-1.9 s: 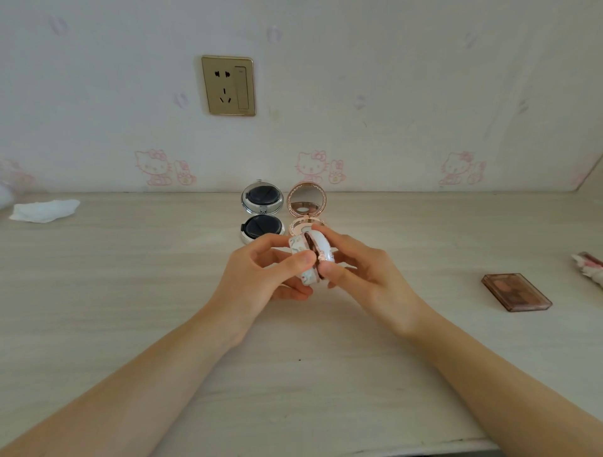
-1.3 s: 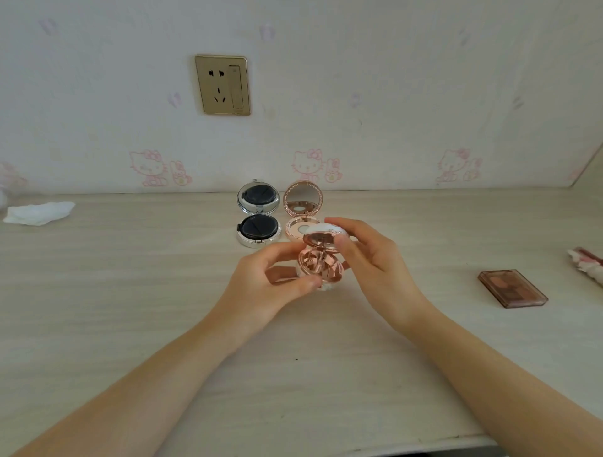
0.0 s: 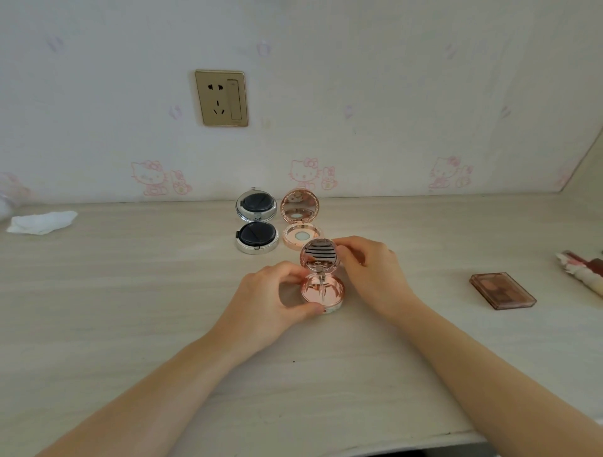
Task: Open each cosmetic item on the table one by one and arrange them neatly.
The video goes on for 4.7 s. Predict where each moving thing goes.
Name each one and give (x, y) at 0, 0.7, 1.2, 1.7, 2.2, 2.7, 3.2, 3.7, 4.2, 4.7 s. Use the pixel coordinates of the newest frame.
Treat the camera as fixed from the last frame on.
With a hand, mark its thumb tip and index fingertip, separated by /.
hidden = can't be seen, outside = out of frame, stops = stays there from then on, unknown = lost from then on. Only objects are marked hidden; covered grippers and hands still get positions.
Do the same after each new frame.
small white and rose-gold round compact: (322, 285) (323, 282) (348, 251) (349, 229) (344, 224) stops
brown four-color eyeshadow palette: (502, 290) (502, 290) (502, 290) (502, 290) (502, 290) (502, 290) (502, 290) (503, 288) (479, 271) (393, 244)
left hand: (326, 311)/(315, 276) (331, 310)/(316, 268) (355, 270)/(338, 238) (356, 239)/(337, 219) (347, 232)/(339, 218) (344, 241)/(338, 223) (445, 283)/(436, 252) (502, 304)/(479, 256) (488, 281)/(463, 246) (395, 249)/(375, 226)
right hand: (341, 245)/(328, 242) (332, 297)/(324, 280) (363, 261)/(356, 234) (359, 238)/(354, 238) (350, 236)/(346, 222) (378, 244)/(373, 216) (491, 270)/(476, 242) (514, 302)/(494, 262) (491, 284)/(473, 261) (402, 259)/(385, 239)

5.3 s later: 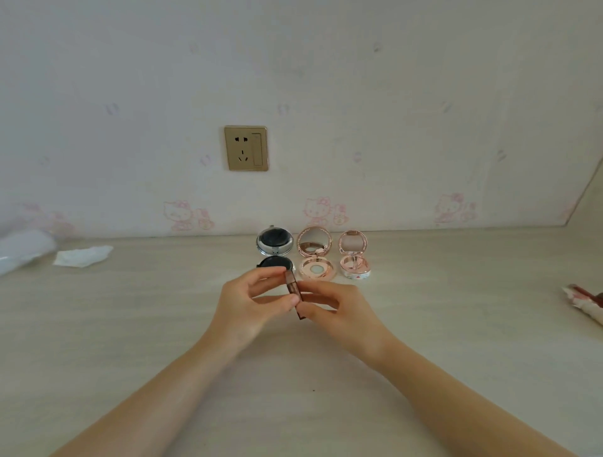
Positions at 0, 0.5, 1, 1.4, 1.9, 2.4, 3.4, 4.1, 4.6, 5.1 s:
brown four-color eyeshadow palette: (295, 293) (289, 297) (298, 311) (291, 320) (278, 314) (274, 306) (276, 299) stops
left hand: (296, 301)/(290, 270) (282, 304)/(279, 275) (294, 335)/(288, 282) (287, 342)/(277, 280) (270, 333)/(264, 287) (266, 321)/(258, 281) (285, 304)/(285, 267) (464, 320)/(467, 300) (562, 322)/(564, 305) outside
right hand: (300, 304)/(288, 287) (309, 291)/(292, 283) (318, 286)/(307, 282) (309, 286)/(293, 285) (290, 278)/(278, 280) (284, 268)/(275, 266) (327, 281)/(321, 263) (525, 324)/(508, 294) outside outside

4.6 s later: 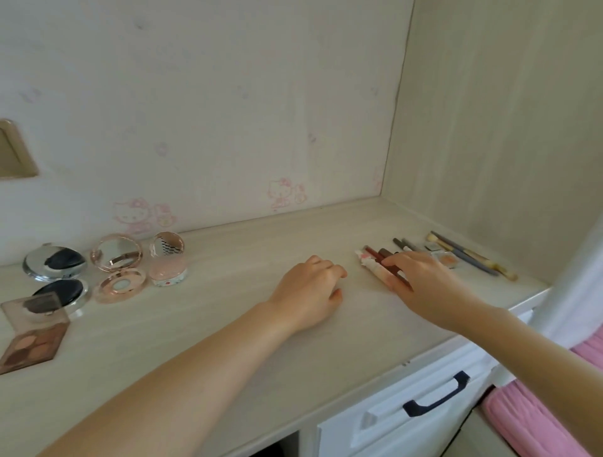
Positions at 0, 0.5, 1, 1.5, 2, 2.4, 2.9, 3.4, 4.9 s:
orange eyeshadow in clear square case: (447, 260) hidden hidden hidden (453, 255) (449, 252) (419, 228) (286, 239) (61, 327)
left hand: (339, 284)/(345, 268) (375, 256)/(374, 259) (391, 250)/(393, 251) (430, 244)/(429, 234) (463, 266)/(442, 263) (456, 263)/(439, 259) (421, 227)/(409, 223) (297, 246)/(289, 231) (94, 313)/(81, 318)
right hand: (385, 271)/(381, 260) (428, 260)/(419, 253) (445, 251)/(437, 252) (446, 251)/(445, 250) (457, 266)/(453, 269) (454, 263)/(449, 252) (422, 228)/(416, 223) (292, 241)/(286, 239) (108, 313)/(91, 313)

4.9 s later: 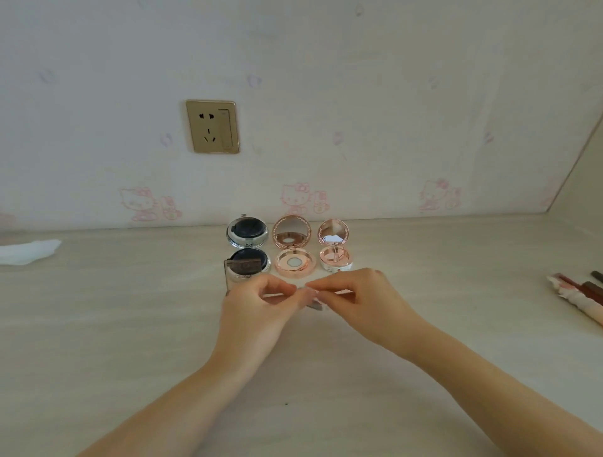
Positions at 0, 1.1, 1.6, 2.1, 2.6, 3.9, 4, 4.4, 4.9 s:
orange eyeshadow in clear square case: (310, 298) (304, 310) (298, 300) (298, 298) hidden hidden hidden hidden hidden
left hand: (314, 288)/(297, 290) (298, 338)/(288, 314) (287, 315)/(283, 303) (288, 318)/(282, 303) (345, 325)/(344, 316) outside outside outside outside
right hand: (318, 290)/(303, 287) (318, 284)/(308, 280) (314, 273)/(307, 273) (318, 275)/(309, 267) (392, 301)/(379, 283) outside outside outside outside

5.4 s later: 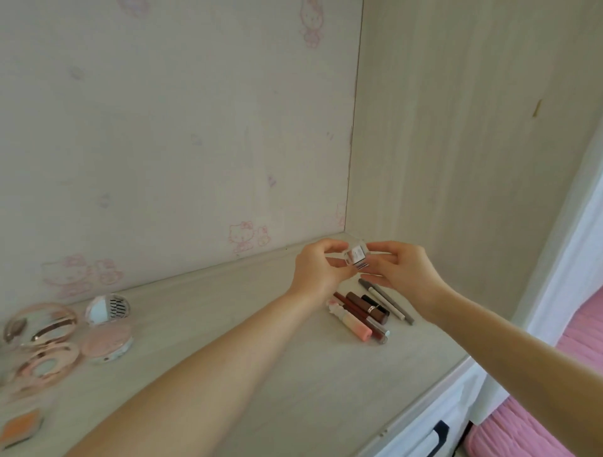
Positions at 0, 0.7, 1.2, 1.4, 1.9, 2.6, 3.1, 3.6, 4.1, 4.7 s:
mauve eyeshadow in clear square case: (357, 254) (171, 316) (58, 389) (54, 403) (49, 408) (83, 417) (103, 424) (102, 430) (100, 431) (108, 396)
left hand: (359, 265)/(348, 244) (159, 310)/(176, 314) (40, 384)/(77, 371) (31, 401)/(63, 390) (25, 405)/(54, 393) (50, 418)/(93, 394) (89, 451)/(83, 413) outside outside/(83, 456) (103, 440)/(78, 440)
right hand: (362, 258)/(363, 249) (183, 331)/(166, 310) (62, 410)/(55, 388) (57, 418)/(59, 392) (60, 418)/(51, 400) (122, 368)/(99, 367) (141, 370)/(119, 368) (120, 382)/(104, 387) (131, 398)/(130, 363) (119, 404)/(122, 355)

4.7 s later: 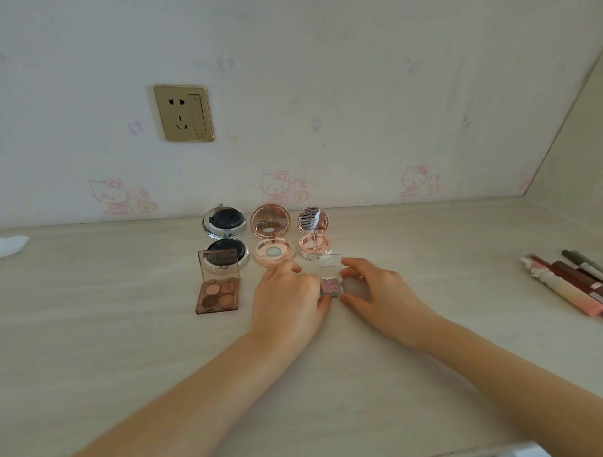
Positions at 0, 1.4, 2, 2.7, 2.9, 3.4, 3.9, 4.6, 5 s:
brown lipstick tube with gold band: (579, 277) (579, 277) (579, 277) (579, 277) (579, 277) (590, 280) outside (512, 219) (395, 270)
left hand: (329, 316)/(316, 309) (296, 304)/(295, 310) (330, 298)/(333, 296) (519, 288)/(512, 288) (558, 265)/(557, 260) (563, 259)/(549, 260) (594, 238)/(585, 222) (516, 226)/(510, 218) (394, 279)/(403, 263)
right hand: (342, 293)/(341, 257) (319, 287)/(331, 245) (382, 288)/(381, 252) outside/(601, 283) outside outside/(591, 279) outside (517, 255)/(510, 251) (418, 276)/(409, 243)

